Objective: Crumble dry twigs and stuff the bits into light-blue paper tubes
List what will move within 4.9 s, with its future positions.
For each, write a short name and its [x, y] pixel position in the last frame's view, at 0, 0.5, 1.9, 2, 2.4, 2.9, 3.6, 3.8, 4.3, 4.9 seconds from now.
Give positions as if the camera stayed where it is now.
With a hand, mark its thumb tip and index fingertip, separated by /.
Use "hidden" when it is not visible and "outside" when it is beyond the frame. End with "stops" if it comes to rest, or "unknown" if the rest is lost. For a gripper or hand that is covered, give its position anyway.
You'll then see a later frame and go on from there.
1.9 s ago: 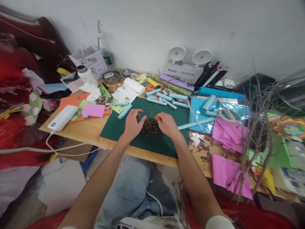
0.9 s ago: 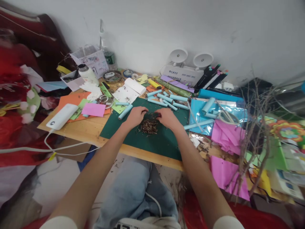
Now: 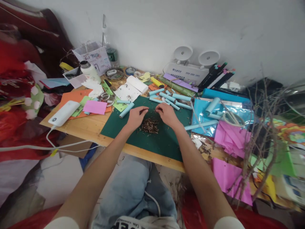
pile of crumbled dry twig bits: [150, 126] [151, 126] [153, 125] [153, 125] [150, 125] [149, 126] [151, 123] [151, 121] [149, 121] [153, 116]
left hand: [146, 110]/[149, 110] [152, 118]/[151, 117] [150, 120]/[153, 119] [150, 119]/[152, 120] [147, 117]/[147, 116] [146, 129]/[147, 122] [145, 122]/[149, 117] [144, 121]/[146, 116] [141, 112]/[145, 111] [152, 110]/[155, 107]
right hand: [157, 110]/[155, 112] [154, 117]/[153, 118] [155, 120]/[153, 122] [154, 120]/[154, 122] [154, 119]/[153, 120] [154, 126]/[149, 122] [157, 122]/[152, 117] [155, 125]/[153, 115] [155, 121]/[149, 119] [157, 107]/[159, 99]

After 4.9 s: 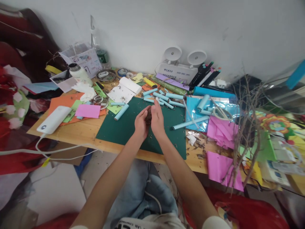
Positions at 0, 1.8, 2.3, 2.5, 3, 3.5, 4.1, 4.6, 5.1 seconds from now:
pile of crumbled dry twig bits: [149, 116] [148, 117] [148, 117] [149, 117] [147, 120] [148, 123] [148, 122] [148, 122] [148, 119]
right hand: [153, 108]/[153, 100] [154, 104]/[153, 92] [154, 104]/[156, 88] [153, 102]/[156, 90] [152, 113]/[151, 108] [152, 117]/[149, 116] [152, 115]/[149, 114] [150, 113]/[146, 109] [148, 107]/[142, 107]

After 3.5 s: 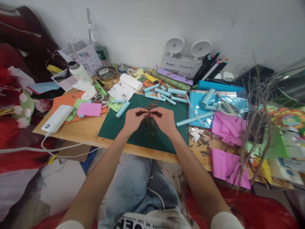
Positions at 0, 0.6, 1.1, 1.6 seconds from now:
left hand: [148, 114]/[148, 113] [145, 113]/[146, 113] [148, 124]/[148, 117] [144, 105]/[144, 100]
right hand: [153, 114]/[149, 112] [153, 111]/[150, 111] [151, 110]/[147, 106] [148, 103]/[142, 104]

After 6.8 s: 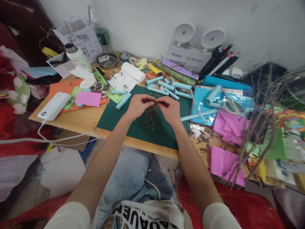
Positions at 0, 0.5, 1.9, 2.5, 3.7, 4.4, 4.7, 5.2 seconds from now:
left hand: [155, 103]/[155, 101] [153, 101]/[152, 100] [152, 102]/[152, 105] [155, 107]/[157, 101] [154, 103]/[157, 100] [146, 95]/[149, 92] [154, 97]/[157, 96] [157, 116]/[156, 101]
right hand: [158, 103]/[156, 101] [157, 103]/[157, 101] [158, 102]/[158, 101] [155, 103]/[154, 103] [166, 103]/[162, 97] [158, 94]/[156, 90] [165, 92]/[162, 90] [170, 98]/[163, 98]

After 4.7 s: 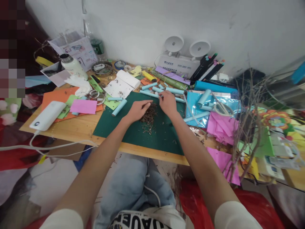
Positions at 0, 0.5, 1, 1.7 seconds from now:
left hand: [150, 103]/[153, 102] [154, 120]/[152, 106] [153, 132]/[151, 106] [146, 123]/[146, 110]
right hand: [160, 97]/[157, 96] [164, 103]/[159, 103] [171, 103]/[162, 100] [158, 97]/[149, 100]

